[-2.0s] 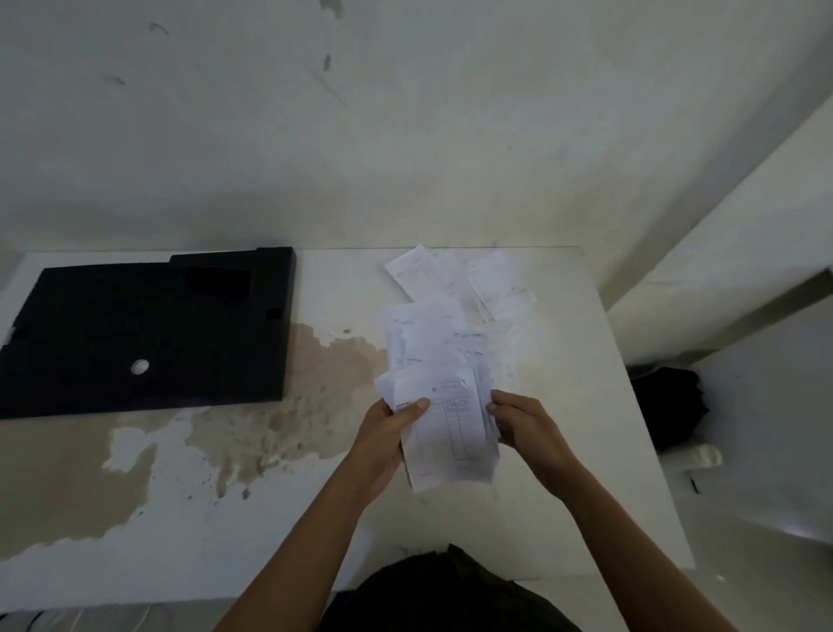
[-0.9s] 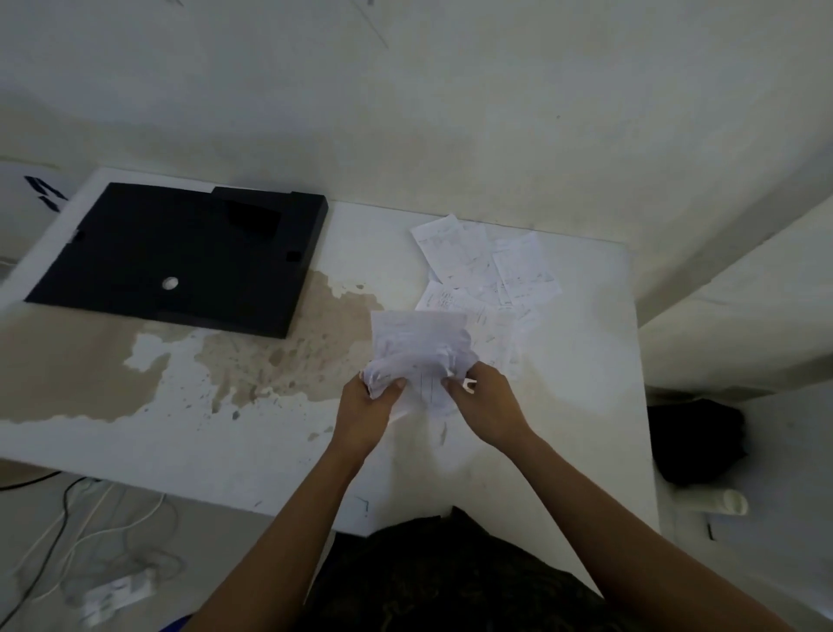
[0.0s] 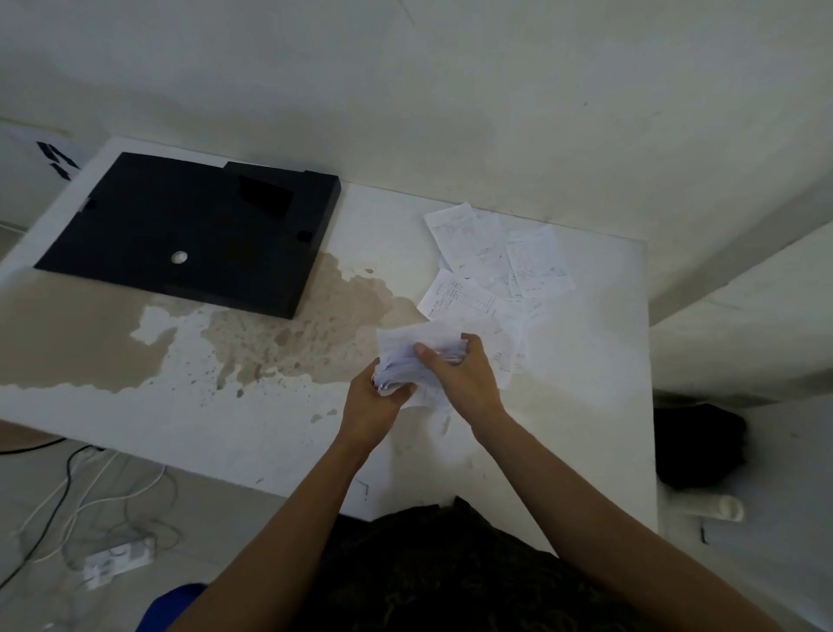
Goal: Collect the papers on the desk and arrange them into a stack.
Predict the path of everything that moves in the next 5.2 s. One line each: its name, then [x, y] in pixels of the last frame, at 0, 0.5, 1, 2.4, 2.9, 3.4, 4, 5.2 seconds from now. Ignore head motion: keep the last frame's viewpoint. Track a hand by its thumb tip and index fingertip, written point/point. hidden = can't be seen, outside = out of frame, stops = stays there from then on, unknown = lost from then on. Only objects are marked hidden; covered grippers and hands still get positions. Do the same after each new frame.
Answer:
stack of white paper receipts: [419, 362] [413, 373] [417, 374] [407, 383] [415, 376] [417, 379] [455, 380] [461, 340]
bunch of loose white receipts: [469, 306] [469, 306] [469, 306] [469, 306] [469, 306] [469, 306] [469, 306] [495, 287]
left hand: [420, 361]/[399, 373] [413, 391]/[405, 378] [412, 382]/[407, 379] [390, 382]/[384, 369] unknown
right hand: [418, 345]/[448, 334] [420, 331]/[438, 326] [474, 393]/[470, 398] [427, 396]/[430, 382] [441, 378]/[442, 362] [433, 393]/[441, 365] [462, 364]/[461, 369] [471, 323]/[475, 317]

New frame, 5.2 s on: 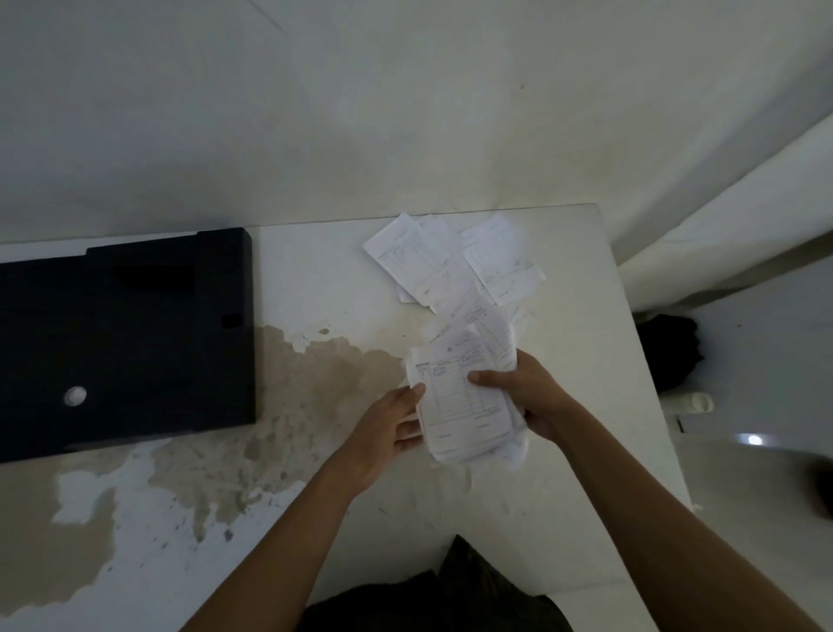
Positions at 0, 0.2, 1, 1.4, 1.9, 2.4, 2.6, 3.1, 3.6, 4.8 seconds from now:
stack of white paper receipts: [462, 397] [453, 393] [403, 405] [371, 423] [328, 415] [354, 436] [346, 426] [341, 404] [349, 401] [359, 429]
bunch of loose white receipts: [484, 332] [501, 352] [460, 349] [440, 367] [418, 368] [399, 330] [411, 343] hidden hidden hidden
left hand: [426, 390]/[433, 392] [438, 390]/[438, 378] [382, 394]/[391, 371] [351, 400]/[362, 391] [305, 396]/[321, 379] [336, 408]/[352, 401] [323, 401]/[342, 395] [320, 395]/[329, 373] [321, 394]/[334, 375] [338, 406]/[352, 391]
right hand: [470, 380]/[467, 363] [502, 345]/[483, 346] [489, 381]/[465, 378] [447, 357]/[429, 366] [438, 364]/[425, 376] [410, 372]/[395, 398] [406, 377]/[396, 397] [399, 400]/[378, 406] [433, 360]/[419, 379] [450, 372]/[459, 371]

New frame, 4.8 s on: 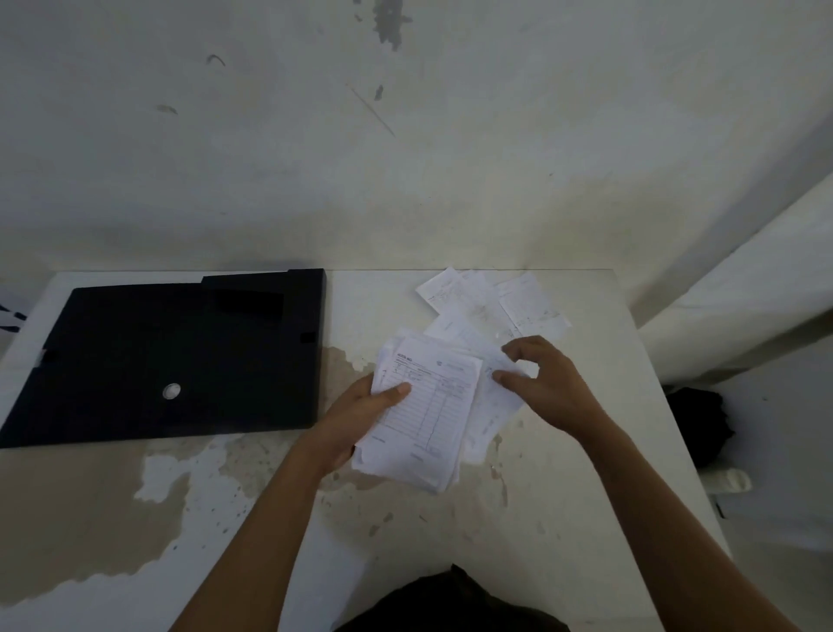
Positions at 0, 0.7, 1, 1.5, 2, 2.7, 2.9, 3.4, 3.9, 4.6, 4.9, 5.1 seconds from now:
stack of white paper receipts: [422, 412] [427, 384] [434, 383] [442, 383] [445, 423] [434, 404] [432, 396] [417, 390] [418, 392] [451, 392] [457, 385] [471, 383]
left hand: [410, 385]/[417, 381] [410, 368]/[423, 363] [415, 369]/[427, 360] [428, 382]/[423, 365] [430, 438]/[425, 441] [423, 402]/[421, 391] [431, 381]/[428, 385] unknown
right hand: [497, 371]/[505, 371] [474, 381]/[463, 375] [491, 384]/[480, 386] [460, 392]/[453, 376] [460, 429]/[460, 412] [482, 389]/[456, 392] [462, 383]/[441, 388] [421, 398]/[426, 418] [423, 394]/[427, 417] [498, 381]/[465, 387] [486, 363]/[469, 371] [475, 385]/[473, 371]

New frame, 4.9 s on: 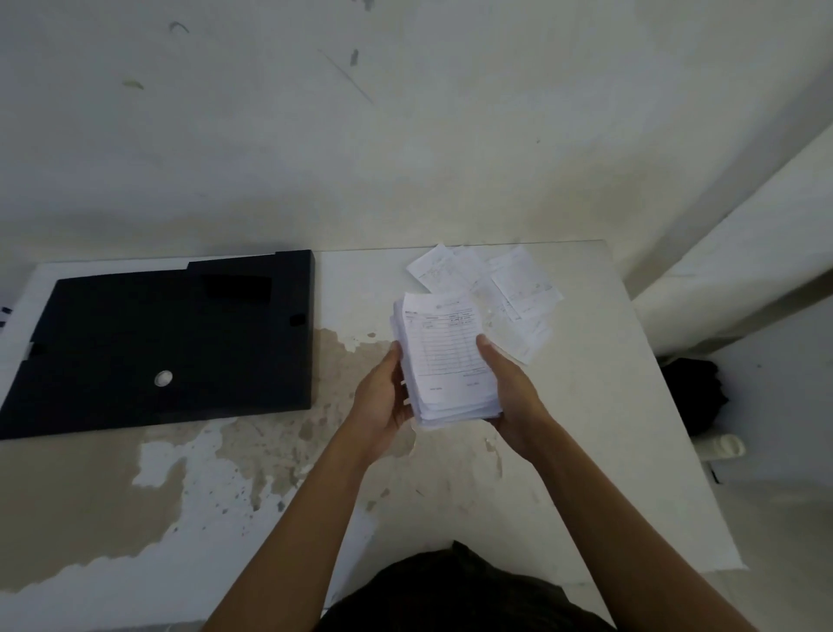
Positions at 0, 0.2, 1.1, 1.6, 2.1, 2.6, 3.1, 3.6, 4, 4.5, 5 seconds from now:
stack of white paper receipts: [446, 360] [460, 357] [452, 363] [448, 386] [445, 392] [531, 322] [518, 299] [545, 314] [516, 355] [522, 352] [584, 331]
white receipt slip: [523, 281] [523, 281] [523, 281] [523, 281] [523, 281] [523, 281] [514, 259] [544, 267] hidden hidden hidden
few overlapping white receipts: [515, 332] [515, 332] [515, 332] [515, 332] [515, 332] [515, 332] [515, 332] [515, 332] [532, 246] [532, 242] [566, 215]
left hand: [399, 341]/[428, 341] [422, 348]/[442, 349] [428, 333]/[431, 337] [433, 402]/[429, 384] [422, 411]/[426, 400] [461, 353]/[463, 338] [456, 343]/[455, 331] [452, 342]/[451, 330] stops
right hand: [474, 336]/[459, 345] [464, 358]/[462, 345] [450, 382]/[448, 352] [457, 399]/[457, 382] [452, 411]/[445, 390] [536, 317]/[540, 326] [518, 293]/[530, 282] [548, 302]/[557, 306] [516, 339]/[530, 327] [521, 341]/[534, 326] [587, 320]/[590, 319]

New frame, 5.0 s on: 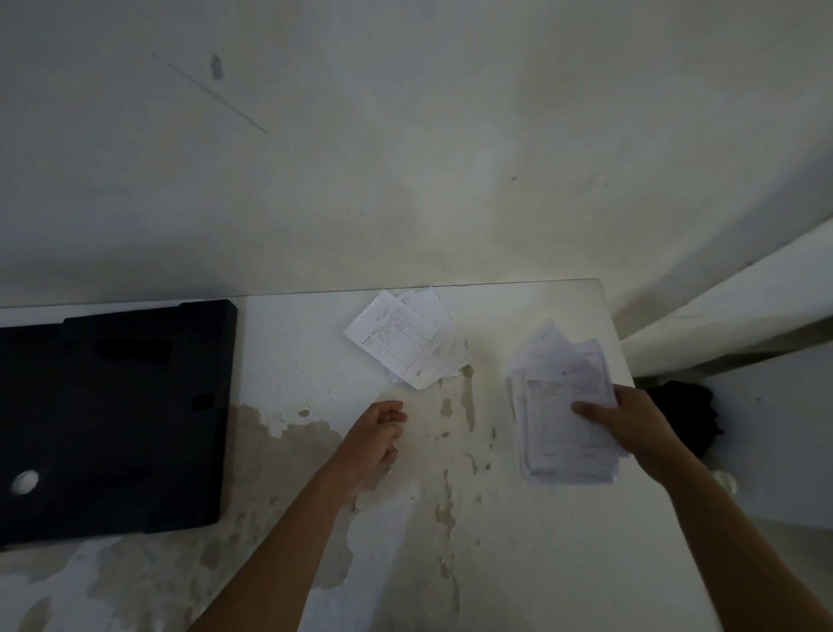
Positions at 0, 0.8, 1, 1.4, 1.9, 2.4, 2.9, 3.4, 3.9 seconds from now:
stack of white paper receipts: [568, 417] [420, 379] [416, 380] [416, 387] [389, 438] [398, 522] [417, 542] [404, 565] [395, 591]
small pile of white receipts: [405, 337] [405, 337] [387, 326] [385, 328] [337, 358] hidden hidden hidden hidden
left hand: [396, 429]/[406, 410] [391, 431]/[398, 425] [393, 435]/[397, 430] [354, 483]/[358, 472] [341, 436]/[339, 421] [369, 533]/[368, 499] [374, 533]/[373, 536] [391, 579]/[374, 502] [410, 591]/[395, 548]
right hand: [572, 405]/[575, 400] [430, 364]/[443, 352] [428, 366]/[452, 332] [423, 377]/[443, 364] [393, 426]/[397, 397] [428, 526]/[428, 504] [471, 523]/[445, 505] [429, 567]/[421, 547] [393, 560]/[403, 551]

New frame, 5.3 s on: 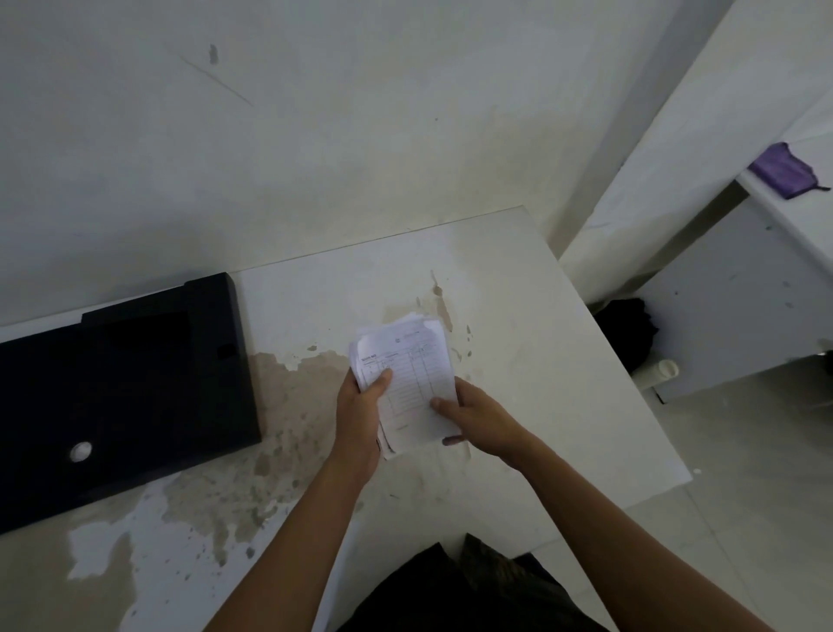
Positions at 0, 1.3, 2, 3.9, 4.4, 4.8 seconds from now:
stack of white paper receipts: [406, 384] [422, 390] [422, 394] hidden [406, 381] [410, 384]
left hand: [392, 371]/[387, 358] [406, 394]/[399, 379] [413, 394]/[407, 386] unknown
right hand: [431, 398]/[425, 385] [431, 355]/[444, 356] [431, 407]/[435, 381] [416, 348]/[405, 323] [407, 348]/[397, 350] [416, 341]/[400, 361]

